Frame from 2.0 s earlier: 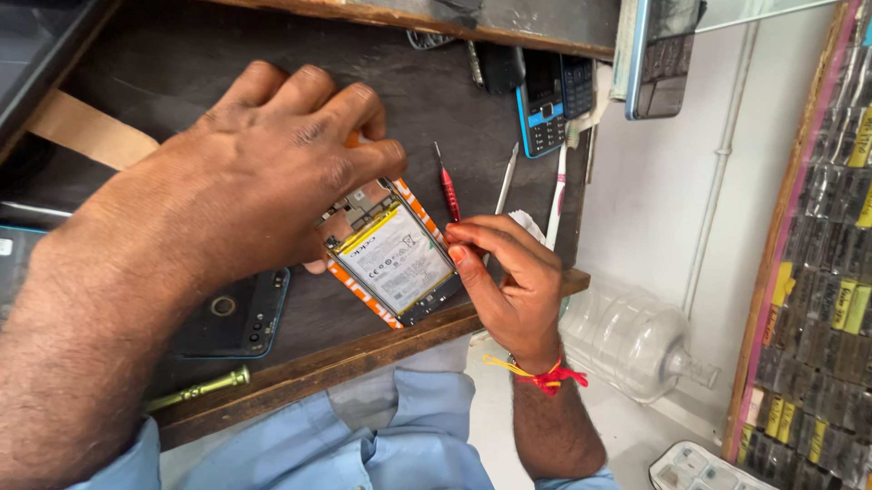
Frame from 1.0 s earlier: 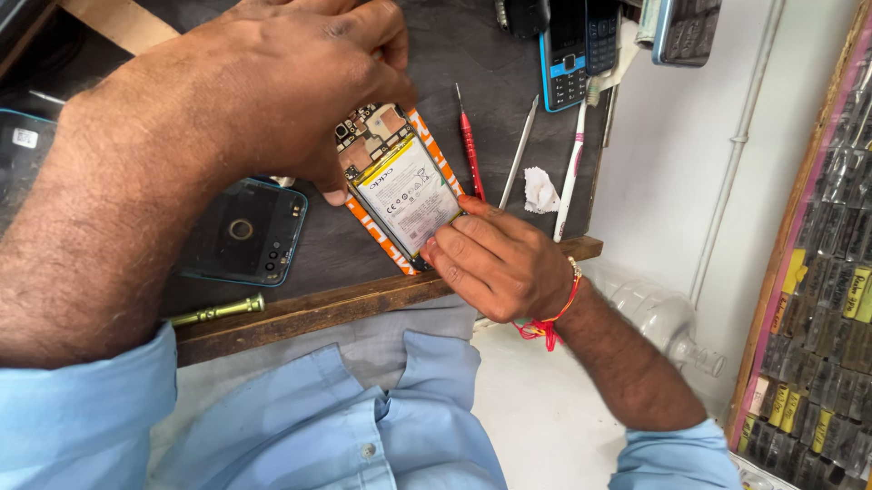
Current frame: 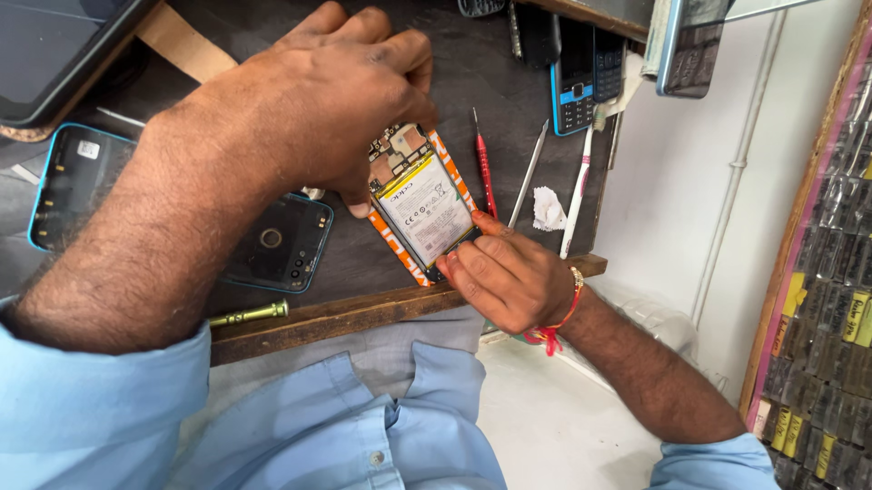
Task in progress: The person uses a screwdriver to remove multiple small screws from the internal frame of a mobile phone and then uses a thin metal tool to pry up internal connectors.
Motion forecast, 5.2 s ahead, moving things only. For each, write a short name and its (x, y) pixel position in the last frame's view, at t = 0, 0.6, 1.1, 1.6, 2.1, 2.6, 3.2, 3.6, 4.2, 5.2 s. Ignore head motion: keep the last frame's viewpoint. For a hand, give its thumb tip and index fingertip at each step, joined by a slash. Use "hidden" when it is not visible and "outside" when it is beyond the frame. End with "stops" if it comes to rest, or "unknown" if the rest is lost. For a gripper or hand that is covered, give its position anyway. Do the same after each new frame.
opened smartphone with exposed battery: (416, 192) (421, 201) (421, 199) (427, 197) (419, 195) (413, 195) (401, 196) stops
left hand: (351, 206)/(428, 131) (366, 183)/(431, 122) (355, 195)/(433, 121) (375, 190)/(442, 128) (356, 204)/(447, 91) (361, 179)/(446, 88) (362, 163)/(454, 26) (354, 165)/(462, 15) (361, 161)/(456, 20) (357, 157)/(451, 17)
right hand: (443, 264)/(462, 262) (486, 207)/(486, 188) (497, 231)/(490, 208) (483, 240)/(488, 191) (456, 139)/(447, 116) (438, 127)/(435, 109) (420, 116)/(417, 102) (409, 130)/(406, 110) (398, 143)/(398, 122) (410, 138)/(404, 112)

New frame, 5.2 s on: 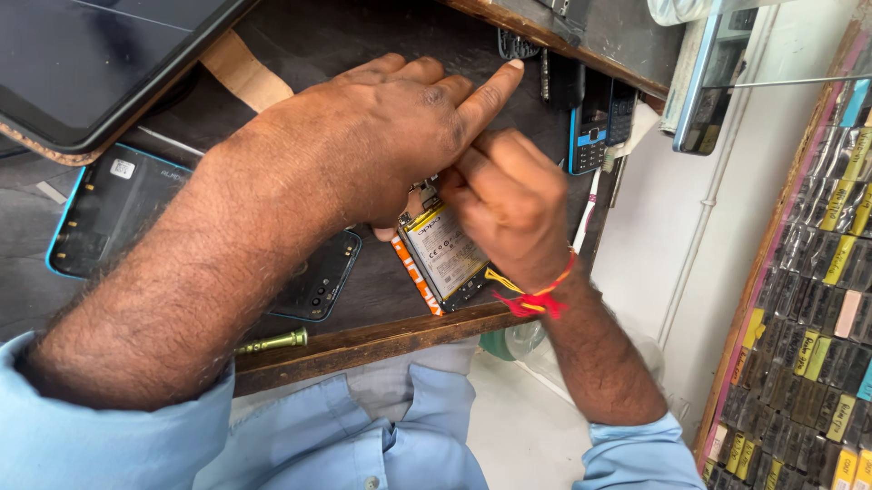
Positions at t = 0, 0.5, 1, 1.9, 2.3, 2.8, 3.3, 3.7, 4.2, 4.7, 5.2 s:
thin silver metal pry tool: (596, 210) (596, 210) (596, 210) (596, 210) (596, 210) (596, 210) (596, 210) (590, 232) (606, 246) (797, 279) (681, 152)
opened smartphone with exposed battery: (435, 233) (440, 230) (437, 234) (439, 232) (443, 232) (440, 229) (450, 224) (454, 227) stops
left hand: (392, 186)/(507, 68) (381, 190)/(504, 61) (381, 185)/(499, 72) (384, 199)/(504, 60) (386, 199)/(522, 62) (377, 202)/(502, 66) (390, 208)/(509, 76) (380, 220)/(513, 80) (384, 214)/(516, 83) (400, 208)/(526, 76) (405, 199)/(522, 79)
right hand: (450, 173)/(450, 151) (461, 156)/(462, 142) (455, 158)/(459, 147) (481, 156)/(474, 141) (502, 241)/(503, 228) (477, 187)/(476, 171) (538, 229)/(542, 219) (530, 232)/(539, 234) (535, 238)/(551, 214) (660, 261)/(622, 249) (541, 159)/(540, 151)

